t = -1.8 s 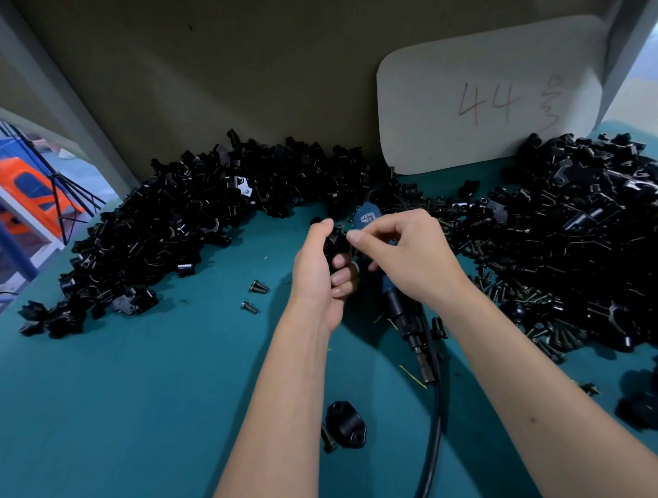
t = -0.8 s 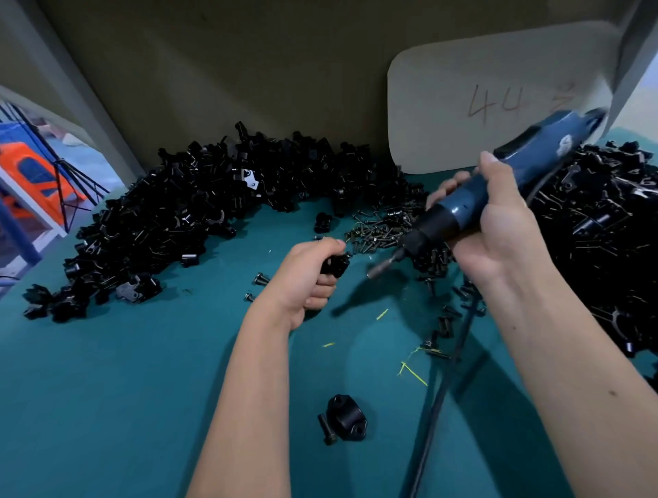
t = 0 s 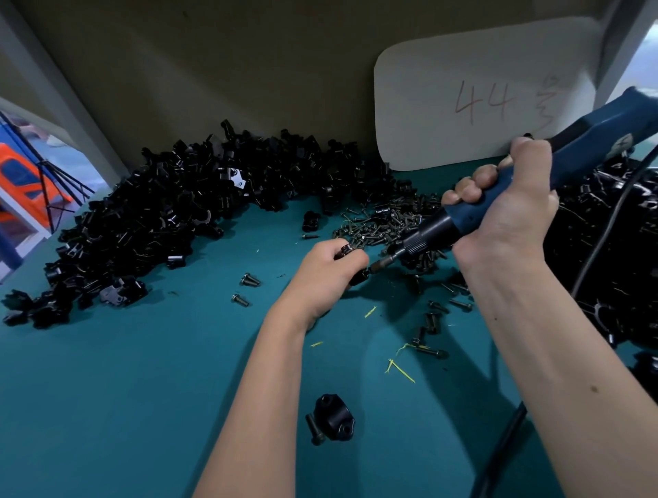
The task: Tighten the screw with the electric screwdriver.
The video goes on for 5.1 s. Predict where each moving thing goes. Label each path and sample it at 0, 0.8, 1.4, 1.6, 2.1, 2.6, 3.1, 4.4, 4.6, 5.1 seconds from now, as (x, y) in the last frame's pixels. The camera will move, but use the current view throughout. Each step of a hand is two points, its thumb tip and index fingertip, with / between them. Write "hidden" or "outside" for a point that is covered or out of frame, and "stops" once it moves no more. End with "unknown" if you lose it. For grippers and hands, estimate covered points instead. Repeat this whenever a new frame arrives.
blue electric screwdriver: (514, 185) (510, 183) (504, 190) (503, 185) (512, 169) (510, 161) (521, 181) (520, 189) (519, 192) (505, 200)
black metal clamp: (353, 265) (352, 264) (350, 265) (350, 265) (355, 266) (355, 269) (338, 253) (358, 259) (361, 260) (353, 261)
left hand: (364, 258)/(347, 264) (365, 258)/(348, 264) (364, 259)/(343, 263) (363, 259)/(344, 263) (369, 257)/(350, 266) (370, 256)/(354, 274) (367, 248)/(334, 267) (377, 257)/(351, 271) (377, 259)/(354, 272) (367, 264)/(349, 269)
right hand: (498, 147)/(504, 172) (486, 152)/(495, 174) (486, 156)/(491, 179) (483, 152)/(486, 176) (503, 129)/(495, 164) (498, 123)/(493, 161) (567, 114)/(529, 159) (531, 142)/(515, 175) (528, 145)/(514, 179) (510, 157)/(499, 189)

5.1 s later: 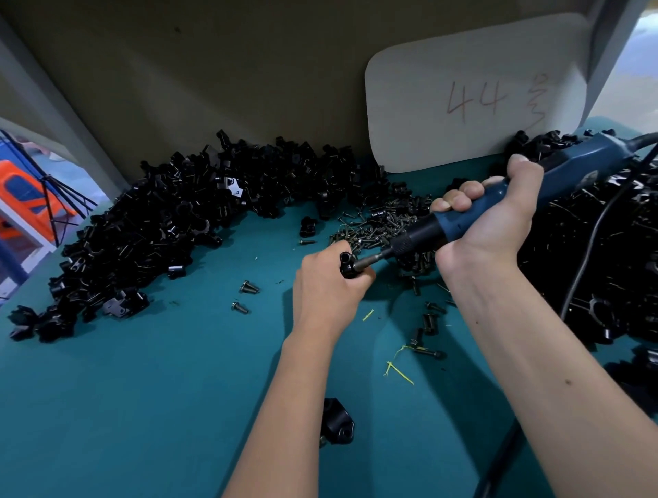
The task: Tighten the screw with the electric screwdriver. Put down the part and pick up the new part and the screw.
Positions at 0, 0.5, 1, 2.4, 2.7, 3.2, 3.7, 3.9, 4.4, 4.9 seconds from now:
blue electric screwdriver: (493, 200) (491, 201) (491, 194) (397, 223) (359, 277) (363, 292) stops
black metal clamp: (350, 265) (349, 265) (349, 265) (293, 258) (290, 243) (327, 238) hidden hidden hidden hidden
left hand: (364, 268)/(345, 273) (365, 270)/(343, 277) (365, 268)/(341, 278) (271, 233)/(294, 248) (259, 223)/(285, 239) (295, 204)/(311, 213) (536, 182)/(525, 172) (576, 197)/(568, 189) (317, 211)/(329, 195) (259, 221)/(267, 201)
right hand: (498, 157)/(488, 189) (495, 157)/(485, 190) (494, 149)/(485, 181) (372, 201)/(393, 198) (333, 263)/(352, 247) (329, 221)/(326, 221) (566, 136)/(571, 161) (604, 162)/(619, 179) (350, 191)/(338, 194) (312, 226)/(308, 224)

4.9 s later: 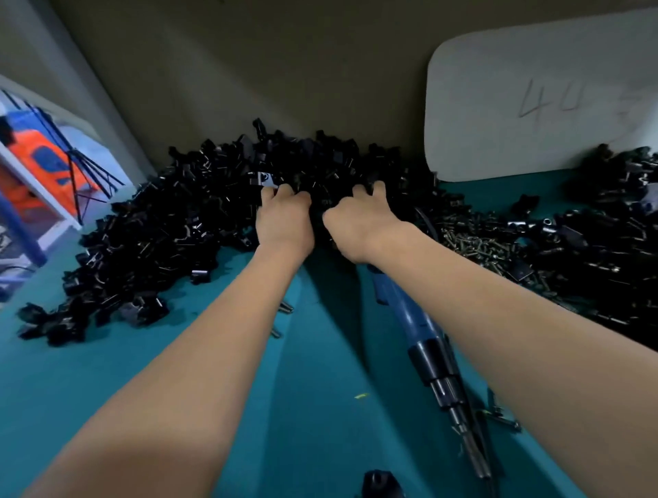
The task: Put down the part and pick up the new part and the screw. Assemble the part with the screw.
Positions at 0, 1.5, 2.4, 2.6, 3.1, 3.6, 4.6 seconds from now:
black metal clamp: hidden (411, 257) (409, 257) (416, 255) (431, 259) (427, 267) (452, 272)
left hand: (293, 225)/(302, 203) (391, 253)/(378, 231) (376, 244)/(395, 249) (396, 249)/(413, 250) (434, 269)/(426, 238) (428, 270)/(427, 255) (456, 267)/(458, 258)
right hand: (354, 238)/(349, 235) (440, 255)/(432, 227) (429, 270)/(429, 230) (431, 263)/(432, 226) (446, 268)/(442, 239) (440, 285)/(431, 248) (473, 282)/(462, 260)

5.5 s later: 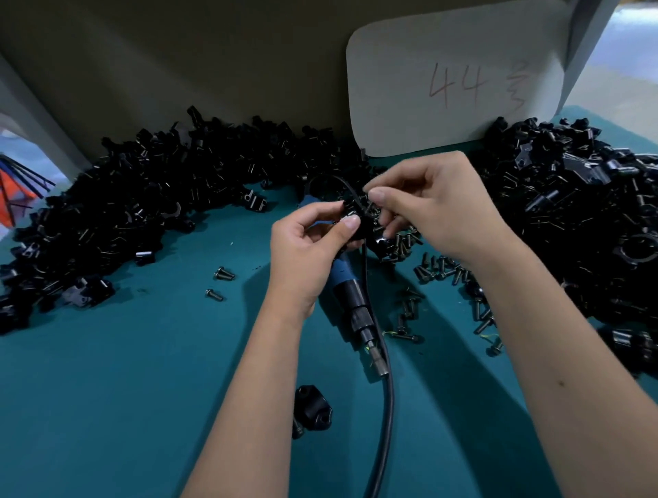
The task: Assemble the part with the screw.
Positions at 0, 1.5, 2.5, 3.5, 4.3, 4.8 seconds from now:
black metal clamp: (358, 219) (314, 219) (335, 217) (328, 213) (345, 214) (346, 216)
small metal screw: (366, 199) (308, 203) (325, 196) (318, 194) (338, 198) (342, 205)
left hand: (354, 221)/(352, 208) (321, 217)/(313, 209) (343, 219)/(343, 206) (343, 220)/(333, 206) (340, 213)/(342, 210) (352, 228)/(347, 214)
right hand: (373, 192)/(369, 195) (376, 234)/(372, 231) (352, 192)/(341, 197) (344, 191)/(334, 193) (351, 182)/(374, 208) (347, 191)/(365, 214)

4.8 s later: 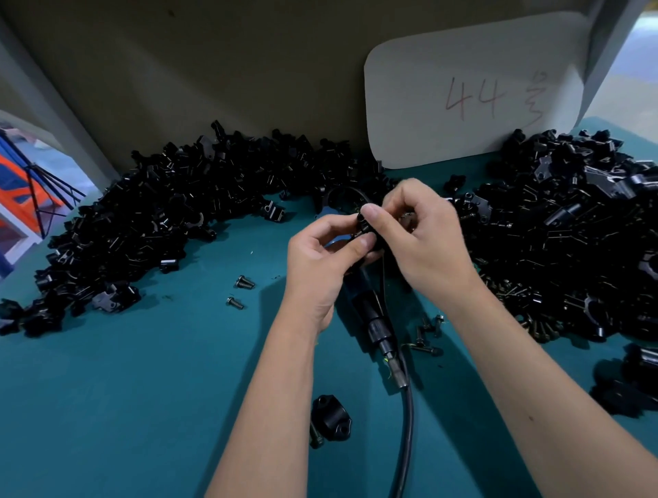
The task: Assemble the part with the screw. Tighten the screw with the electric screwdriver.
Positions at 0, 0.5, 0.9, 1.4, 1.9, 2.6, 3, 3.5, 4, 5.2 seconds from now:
blue electric screwdriver: (364, 296) (364, 296) (364, 296) (364, 296) (364, 296) (364, 296) (363, 295) (354, 289) (411, 195) (445, 178)
black metal clamp: (366, 228) (351, 226) (359, 235) (351, 231) (350, 231) (349, 233) (325, 232) (298, 255) (310, 261) (325, 284)
small metal screw: (362, 218) (349, 214) (362, 225) (344, 214) (344, 215) (329, 222) (321, 226) (301, 241) hidden hidden
left hand: (371, 240)/(366, 226) (360, 235)/(353, 222) (374, 240)/(367, 224) (346, 232)/(342, 224) (345, 231)/(345, 224) (339, 224)/(340, 230) (346, 217)/(333, 244) (293, 233)/(297, 253) (318, 243)/(308, 258) (331, 273)/(322, 278)
right hand: (367, 204)/(385, 226) (366, 205)/(373, 227) (360, 203)/(383, 245) (376, 206)/(380, 228) (373, 206)/(390, 238) (343, 232)/(363, 238) (332, 245)/(349, 237) (331, 271)/(368, 262) (386, 166)/(397, 177) (436, 136)/(441, 162)

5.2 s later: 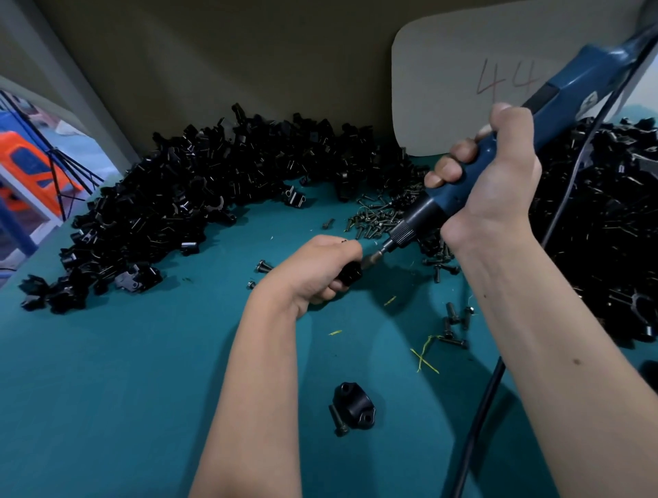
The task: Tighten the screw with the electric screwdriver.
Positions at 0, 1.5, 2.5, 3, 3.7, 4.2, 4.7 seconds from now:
blue electric screwdriver: (493, 156) (499, 157) (515, 158) (508, 165) (500, 162) (500, 160) (518, 160)
black metal clamp: (349, 270) (357, 268) (352, 241) (352, 245) (350, 247) (347, 246) (353, 237)
left hand: (355, 260)/(347, 264) (364, 255)/(356, 264) (372, 242)/(344, 256) (370, 249)/(345, 261) (366, 249)/(341, 265) (365, 249)/(343, 263) (369, 228)/(345, 248)
right hand: (478, 114)/(482, 142) (500, 103)/(495, 137) (527, 105)/(518, 140) (511, 116)/(504, 148) (505, 112)/(499, 146) (511, 110)/(498, 145) (553, 97)/(524, 138)

